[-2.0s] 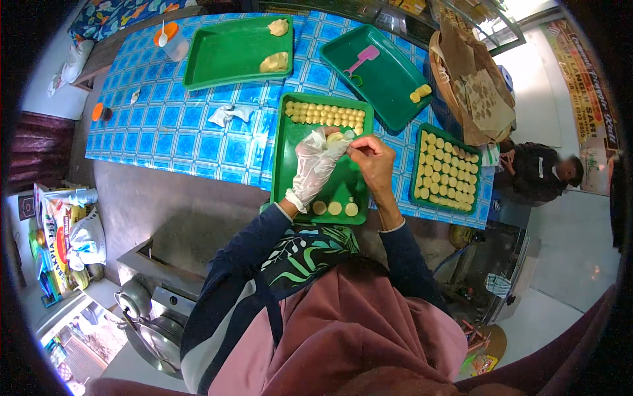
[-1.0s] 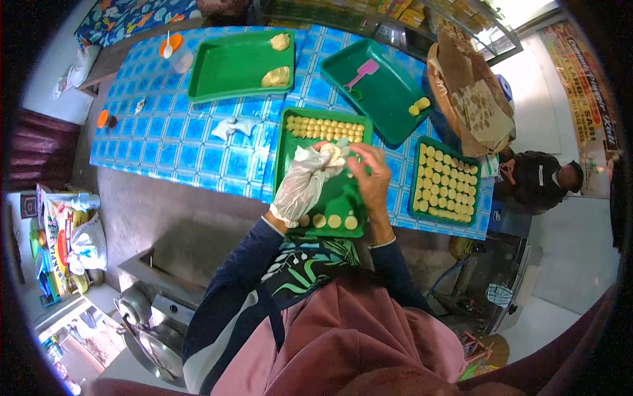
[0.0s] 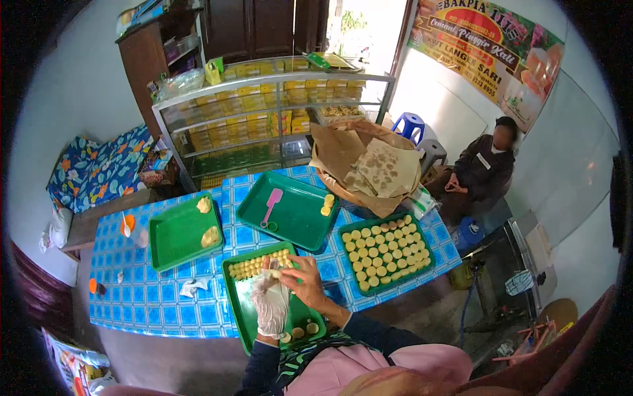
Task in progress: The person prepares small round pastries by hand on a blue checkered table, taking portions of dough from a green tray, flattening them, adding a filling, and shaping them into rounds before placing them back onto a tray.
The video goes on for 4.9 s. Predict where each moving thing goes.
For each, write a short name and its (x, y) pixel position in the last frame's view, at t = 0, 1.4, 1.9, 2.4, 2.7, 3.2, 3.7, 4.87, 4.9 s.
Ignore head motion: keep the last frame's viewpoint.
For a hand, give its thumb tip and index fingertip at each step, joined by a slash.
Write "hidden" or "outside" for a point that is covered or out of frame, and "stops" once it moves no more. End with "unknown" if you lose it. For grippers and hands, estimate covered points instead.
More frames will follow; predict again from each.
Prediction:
round filled pastry: (276, 273) (295, 271) (299, 274) (301, 269) (307, 262) (294, 268) (277, 281) stops
left hand: (266, 275)/(267, 259) (268, 274)/(276, 253) (271, 270)/(272, 245) (271, 272)/(271, 248) (311, 271)/(311, 263) (283, 273)/(285, 263) (270, 280)/(273, 273) stops
right hand: (283, 277)/(283, 266) (301, 279)/(293, 253) (298, 281)/(294, 260) (304, 265)/(300, 248) (311, 266)/(308, 247) (302, 278)/(295, 260) (290, 280)/(278, 273) (281, 290)/(278, 271) (283, 289)/(278, 272)

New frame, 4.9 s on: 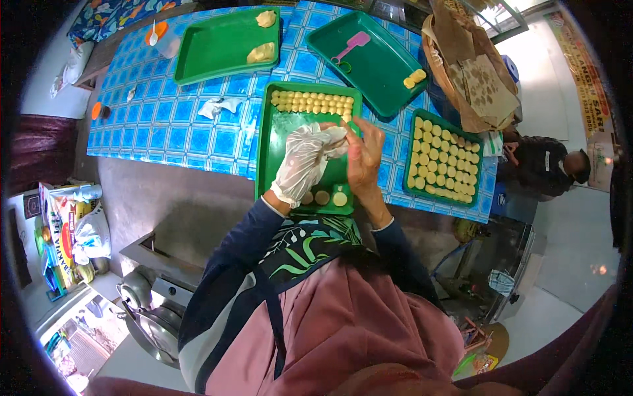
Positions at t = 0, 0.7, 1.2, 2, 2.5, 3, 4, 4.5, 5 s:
round filled pastry: (341, 137) (337, 136) (364, 150) (404, 141) (412, 146) (422, 156) (286, 175) (274, 181) (274, 181)
left hand: (334, 130)/(340, 127) (315, 109)/(340, 109) (311, 103)/(345, 100) (375, 134)/(375, 134) (399, 151)/(397, 144) (403, 158)/(403, 154) (188, 202)/(196, 185) (177, 183)/(189, 170) (217, 127)/(226, 123)
right hand: (344, 146)/(344, 122) (351, 156)/(336, 131) (354, 157)/(361, 132) (405, 141)/(397, 133) (399, 150)/(398, 138) (403, 162)/(400, 149) (285, 172)/(282, 165) (281, 177)/(278, 174) (338, 153)/(340, 153)

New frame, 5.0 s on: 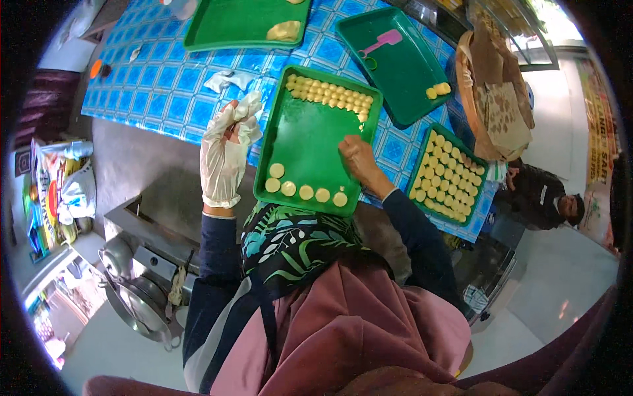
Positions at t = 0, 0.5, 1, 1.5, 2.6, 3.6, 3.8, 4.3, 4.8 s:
pale dough portion: (362, 117) (362, 117) (362, 117) (362, 117) (363, 117) (329, 143) (325, 140) hidden hidden
left hand: (227, 108)/(238, 105) (232, 109)/(243, 105) (249, 109)/(257, 105) (238, 118)/(248, 113) (271, 128)/(277, 121) (316, 161)/(321, 140) (318, 155)/(320, 136) (292, 153)/(295, 131) (296, 143)/(294, 125)
right hand: (346, 150)/(347, 150) (353, 145)/(354, 144) (349, 177)/(347, 175) (356, 141)/(357, 139) (364, 121)/(364, 118) (334, 152)/(330, 143) (337, 143)/(332, 136) (307, 114)/(303, 93) (309, 113)/(306, 93)

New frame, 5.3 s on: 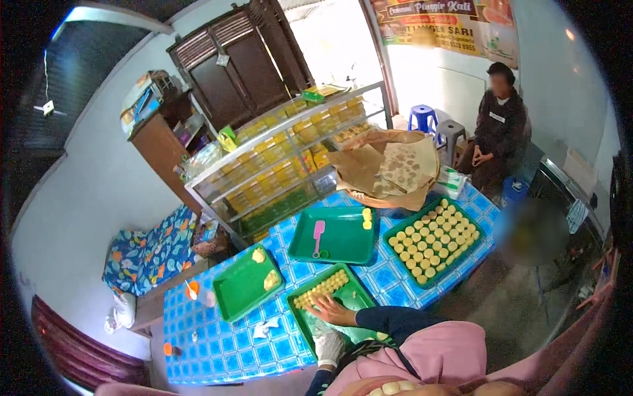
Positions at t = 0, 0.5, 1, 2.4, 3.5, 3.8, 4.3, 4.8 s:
pale dough portion: hidden (339, 315) (350, 321) (338, 314) stops
left hand: (335, 336)/(329, 333) (335, 328)/(325, 316) (351, 321)/(339, 309) (329, 331)/(329, 327) (343, 333)/(337, 328) (345, 320)/(345, 323) (335, 319)/(339, 327) (335, 314)/(332, 319)
right hand: (319, 311)/(304, 304) (347, 304)/(334, 301) (354, 308)/(343, 307) (349, 312)/(335, 309) (351, 266)/(345, 262) (371, 221)/(368, 220) (368, 223)/(366, 224) (370, 229)/(365, 226)

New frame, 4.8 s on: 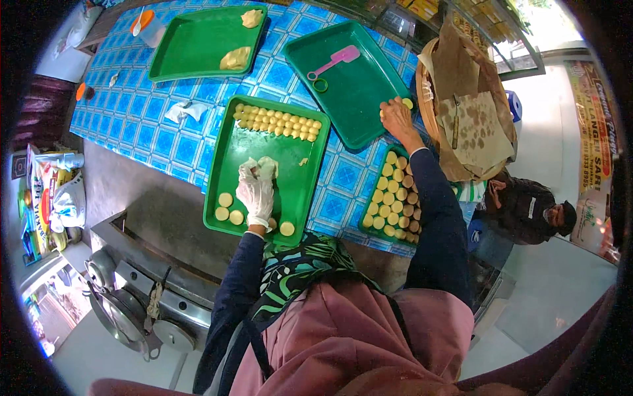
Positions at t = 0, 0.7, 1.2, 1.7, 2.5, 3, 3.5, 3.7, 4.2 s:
yellow filling disc: (383, 113) (363, 90) (357, 105) (349, 122) (271, 163) (270, 163) (277, 165) (275, 164) (269, 162)
left hand: (265, 164)/(257, 165) (258, 170)/(248, 163) (260, 167)/(251, 159) (258, 169)/(253, 160) (260, 170)/(253, 161) (252, 173)/(251, 177) (266, 177)/(268, 172) (270, 162)/(270, 153) (261, 157)/(266, 154)
right hand: (383, 116)/(383, 108) (362, 94)/(364, 87) (346, 126)/(345, 122) (347, 126)/(345, 119) (274, 168)/(274, 159) (269, 172)/(272, 161) (284, 162)/(277, 161) (279, 150)/(274, 152) (282, 152)/(279, 150)

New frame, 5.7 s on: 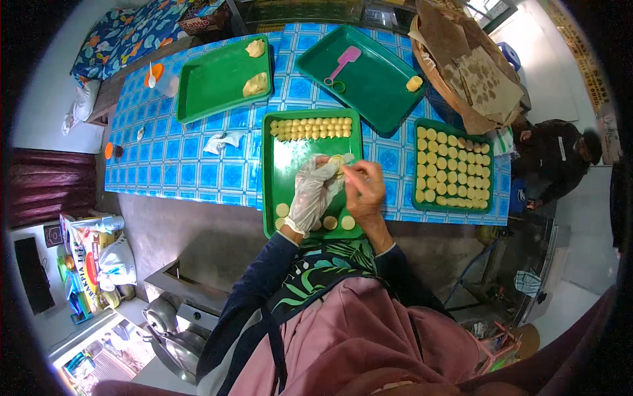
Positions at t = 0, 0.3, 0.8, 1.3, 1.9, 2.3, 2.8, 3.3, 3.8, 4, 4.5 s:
pale dough portion: (337, 163) (344, 171) (338, 179) (344, 181) (325, 174) (332, 173) (337, 179) (339, 176) (340, 178) (342, 177) (333, 191)
yellow filling disc: (337, 161) (345, 170) (339, 177) (334, 175) (326, 171) (332, 168) (337, 177) (341, 175) (342, 177) (344, 176) hidden
left hand: (329, 162)/(329, 158) (337, 165)/(342, 157) (337, 176)/(340, 163) (343, 178)/(350, 171) (333, 173)/(335, 155) (317, 162)/(335, 159) (330, 173)/(334, 167) (331, 173)/(332, 164) (333, 172)/(334, 161) (337, 175)/(338, 164) (333, 175)/(333, 174)
right hand: (351, 177)/(345, 169) (353, 170)/(349, 163) (347, 179)/(343, 170) (367, 177)/(343, 169) (391, 157)/(379, 135) (358, 167)/(336, 154) (349, 168)/(343, 164) (343, 164)/(341, 165) (347, 167)/(346, 164) (349, 167)/(349, 164) (346, 190)/(343, 183)

